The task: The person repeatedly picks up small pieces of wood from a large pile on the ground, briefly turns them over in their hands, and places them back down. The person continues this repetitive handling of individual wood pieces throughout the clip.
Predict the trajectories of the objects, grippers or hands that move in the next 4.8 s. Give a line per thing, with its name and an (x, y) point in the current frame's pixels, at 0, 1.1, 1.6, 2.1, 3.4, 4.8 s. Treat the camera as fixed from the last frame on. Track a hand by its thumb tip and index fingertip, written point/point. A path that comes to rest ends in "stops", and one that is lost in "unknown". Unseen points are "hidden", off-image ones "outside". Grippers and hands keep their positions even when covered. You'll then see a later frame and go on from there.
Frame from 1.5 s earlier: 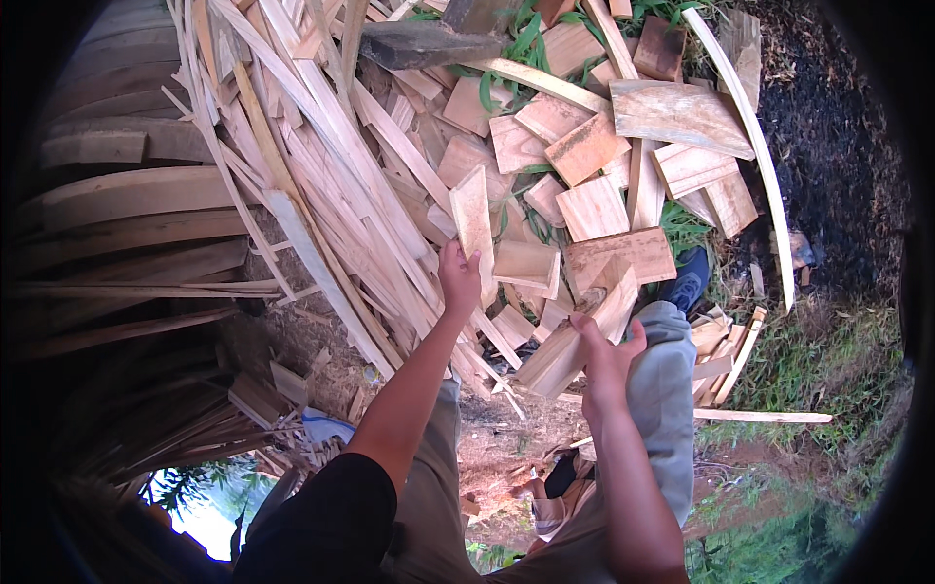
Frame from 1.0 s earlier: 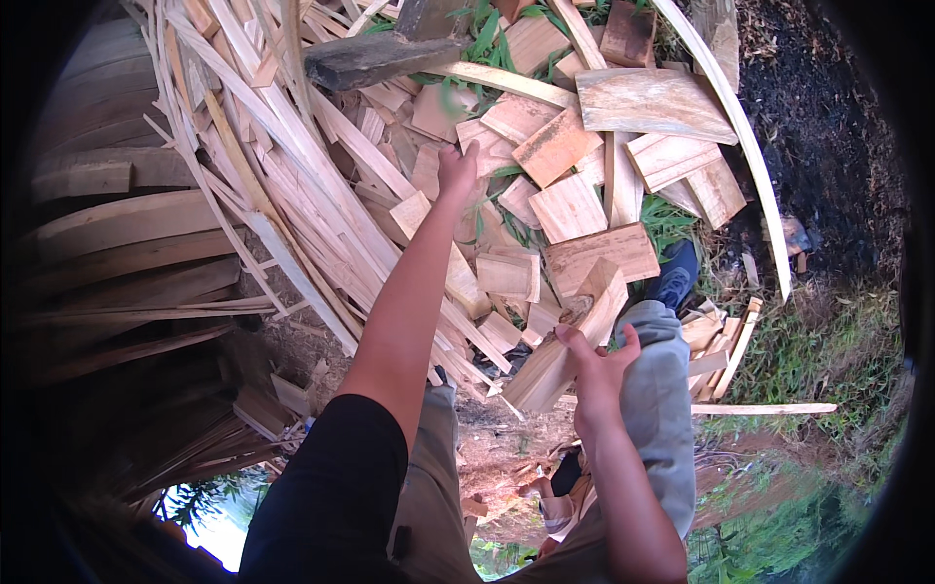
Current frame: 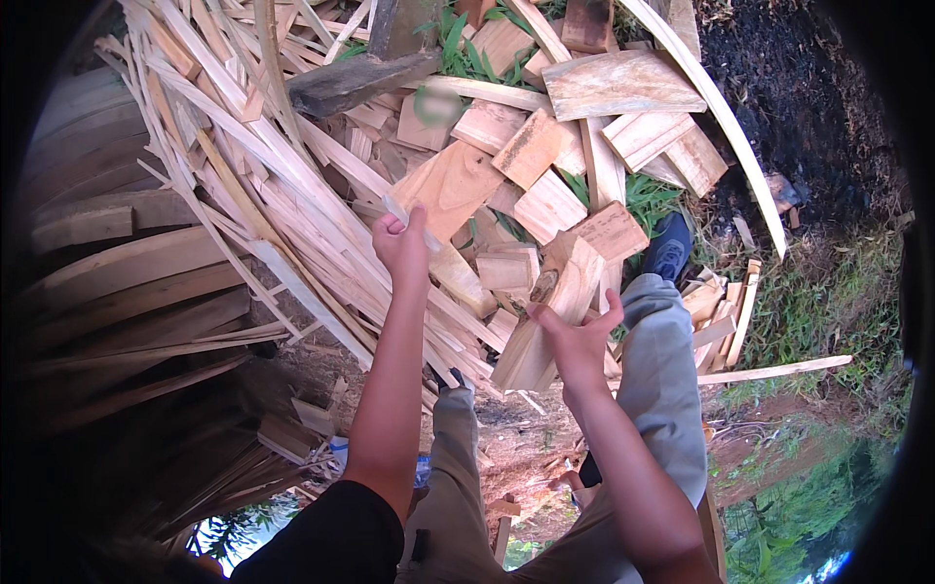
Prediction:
thick plank with knotted edge: (549, 314) (510, 319) (503, 323) (498, 322) (521, 316) (489, 332)
wide plank with oval grain: (446, 190) (464, 344) (470, 347) (465, 352) (419, 407) (442, 379)
left hand: (422, 204)/(405, 211) (466, 381)/(441, 371) (476, 402)/(450, 385) (477, 411)/(448, 393) (388, 341)/(461, 335) (462, 352)/(486, 340)
right hand: (537, 309)/(609, 295) (503, 302)/(560, 302) (486, 317)/(542, 300) (477, 331)/(529, 295) (502, 308)/(567, 297) (468, 348)/(525, 292)

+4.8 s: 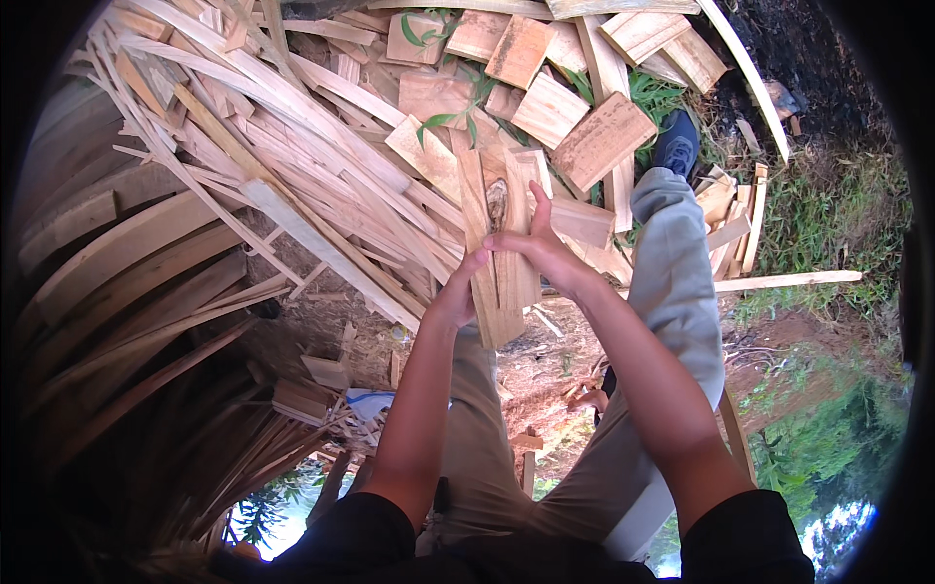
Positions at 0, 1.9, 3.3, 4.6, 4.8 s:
thick plank with knotted edge: (508, 226) (487, 250) (501, 271) (494, 159) (497, 158)
wide plank with oval grain: (479, 241) (455, 272) (473, 286) (462, 152) (463, 153)
pale block with orange-stained face: (519, 51) (519, 51) (647, 162) (629, 157) (647, 155)
left hand: (483, 248)/(504, 241) (483, 294)/(493, 275) (497, 308)/(505, 301) (503, 179)/(440, 174) (509, 177)/(445, 167)
right hand: (490, 242)/(540, 186) (461, 266)/(508, 216) (643, 150)/(684, 160) (602, 166)/(688, 137) (624, 162)/(708, 140)

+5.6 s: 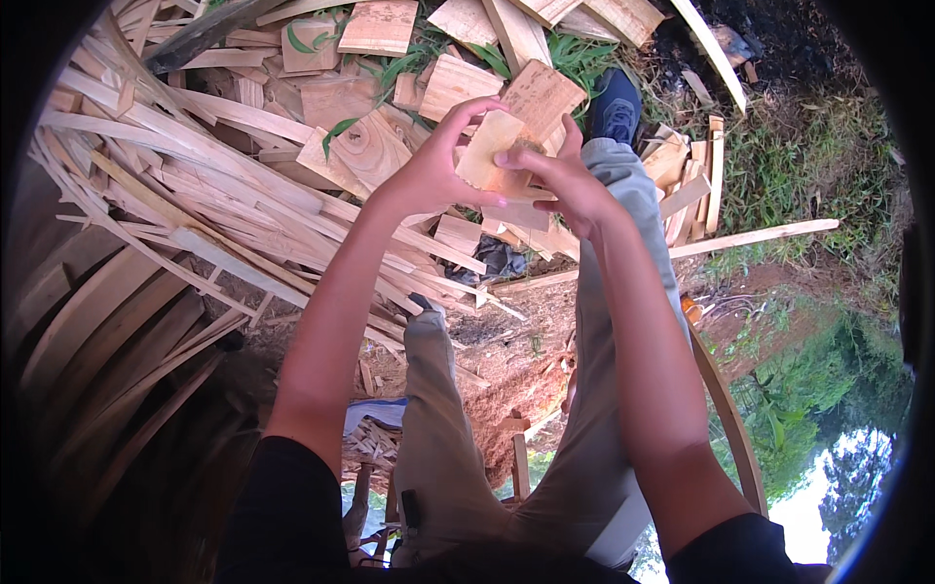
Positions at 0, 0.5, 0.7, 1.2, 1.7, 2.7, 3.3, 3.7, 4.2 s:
pale block with orange-stained face: (497, 155) (496, 137) (579, 112) (630, 100) (584, 99) (472, 187) (475, 176) (502, 160) (500, 191)
small pale wood block: (461, 169) (461, 169) (461, 169) (455, 174) (456, 189) (419, 189) (406, 174) (424, 90) hidden
left hand: (506, 202)/(503, 102) (503, 169)/(485, 94) (481, 165)/(466, 123) (458, 190)/(447, 153) (468, 207)/(437, 157) (431, 158)/(442, 153) (427, 155)/(418, 143) (475, 91)/(399, 69) (575, 39)/outside
right hand: (503, 156)/(570, 128) (491, 192)/(528, 106) (547, 149)/(602, 110) (591, 126)/(659, 111) (560, 143)/(616, 104) (456, 201)/(477, 179) (451, 198)/(497, 159) (492, 214)/(543, 177) (506, 248)/(546, 199)

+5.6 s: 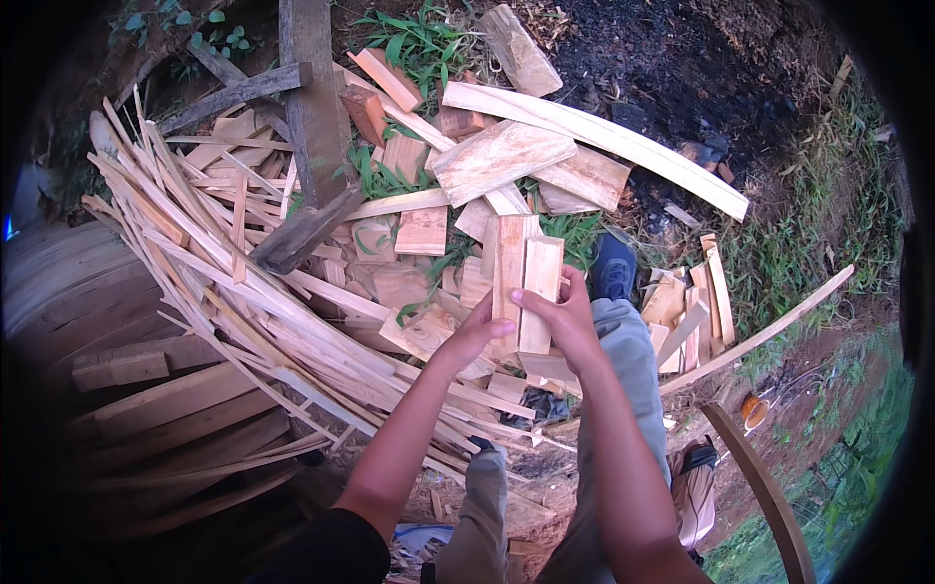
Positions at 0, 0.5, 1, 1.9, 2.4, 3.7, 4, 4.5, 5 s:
pale block with orange-stained face: (541, 292) (596, 277) (585, 226) (604, 231) (515, 286) (468, 311) (459, 316) (456, 327) (512, 285)
pale streaked short plank: (510, 277) (533, 220) (532, 208) stops
reddish-brown wood block: (460, 117) (460, 117) (460, 117) (451, 125) (474, 282) (426, 327) (424, 336) (421, 343) (446, 315)
left hand: (513, 324)/(512, 288) (534, 264)/(489, 225) (414, 105)/(389, 110) (441, 138)/(429, 142) (468, 316)/(477, 275) (456, 338)/(438, 278) (450, 340)/(434, 288) (437, 314)/(437, 292) (460, 282)/(448, 283)
right hand: (519, 291)/(550, 267) (571, 269)/(618, 278) (561, 222)/(611, 216) (565, 230)/(616, 222) (491, 281)/(525, 268) (448, 360)/(474, 280) (443, 363)/(464, 285) (438, 357)/(467, 291) (494, 304)/(551, 283)

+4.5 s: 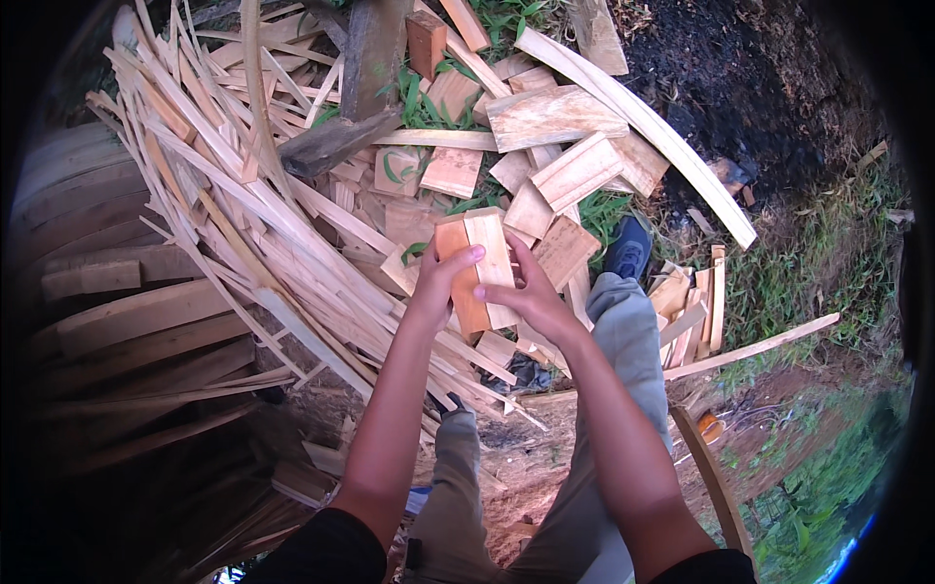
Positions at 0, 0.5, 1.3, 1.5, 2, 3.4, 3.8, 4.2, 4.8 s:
pale block with orange-stained face: (492, 266) (550, 238) (642, 197) (638, 204) (695, 219) (662, 225) (650, 224) (619, 231) (604, 246)
reddish-brown wood block: (460, 273) (483, 253) (643, 163) stops
large weathered board: (555, 115) (555, 115) (531, 119) (535, 111) (601, 145) (585, 164) stops
left hand: (477, 248)/(473, 229) (500, 222)/(478, 225) (502, 128)/(495, 142) (518, 119)/(504, 129) (627, 183)/(600, 165) (542, 223)/(539, 233) (574, 321)/(575, 339) (551, 354)/(551, 336) (477, 224)/(482, 233)
right hand: (474, 292)/(504, 234) (536, 250)/(581, 246) (630, 192)/(664, 221) (628, 199)/(666, 229) (672, 206)/(710, 248) (646, 220)/(681, 254) (632, 218)/(668, 253) (597, 229)/(642, 255) (584, 247)/(632, 269)

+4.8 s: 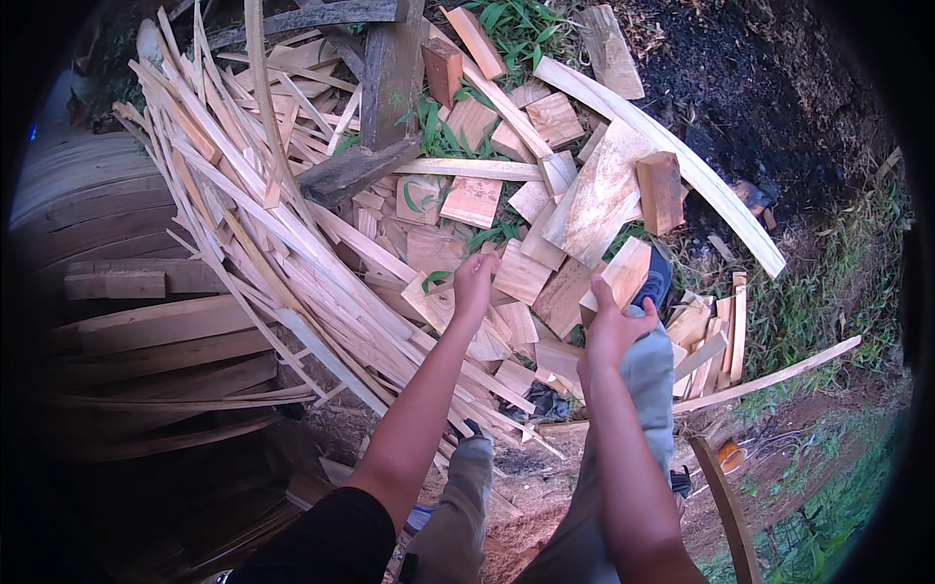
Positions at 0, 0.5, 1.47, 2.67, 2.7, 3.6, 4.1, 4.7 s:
pale block with orange-stained face: (618, 277) (617, 286) (701, 221) (499, 309) (500, 312) (455, 372) (456, 383) (485, 353)
orange-brown plank: (475, 42) (475, 42) (459, 35) (454, 305) (455, 308) (422, 389) (430, 397) (438, 385)
left hand: (492, 254)/(497, 263) (506, 288)/(494, 266) (476, 64)/(460, 71) (479, 354)/(470, 334) (480, 358)/(470, 339) (423, 380)/(430, 364) (448, 381)/(459, 370) (453, 368)/(464, 365)
right hand: (597, 279)/(646, 300) (597, 285)/(638, 310) (708, 213)/(710, 245) (474, 333)/(537, 276) (471, 337)/(536, 279) (438, 404)/(464, 321) (442, 411)/(467, 334) (463, 376)/(509, 321)

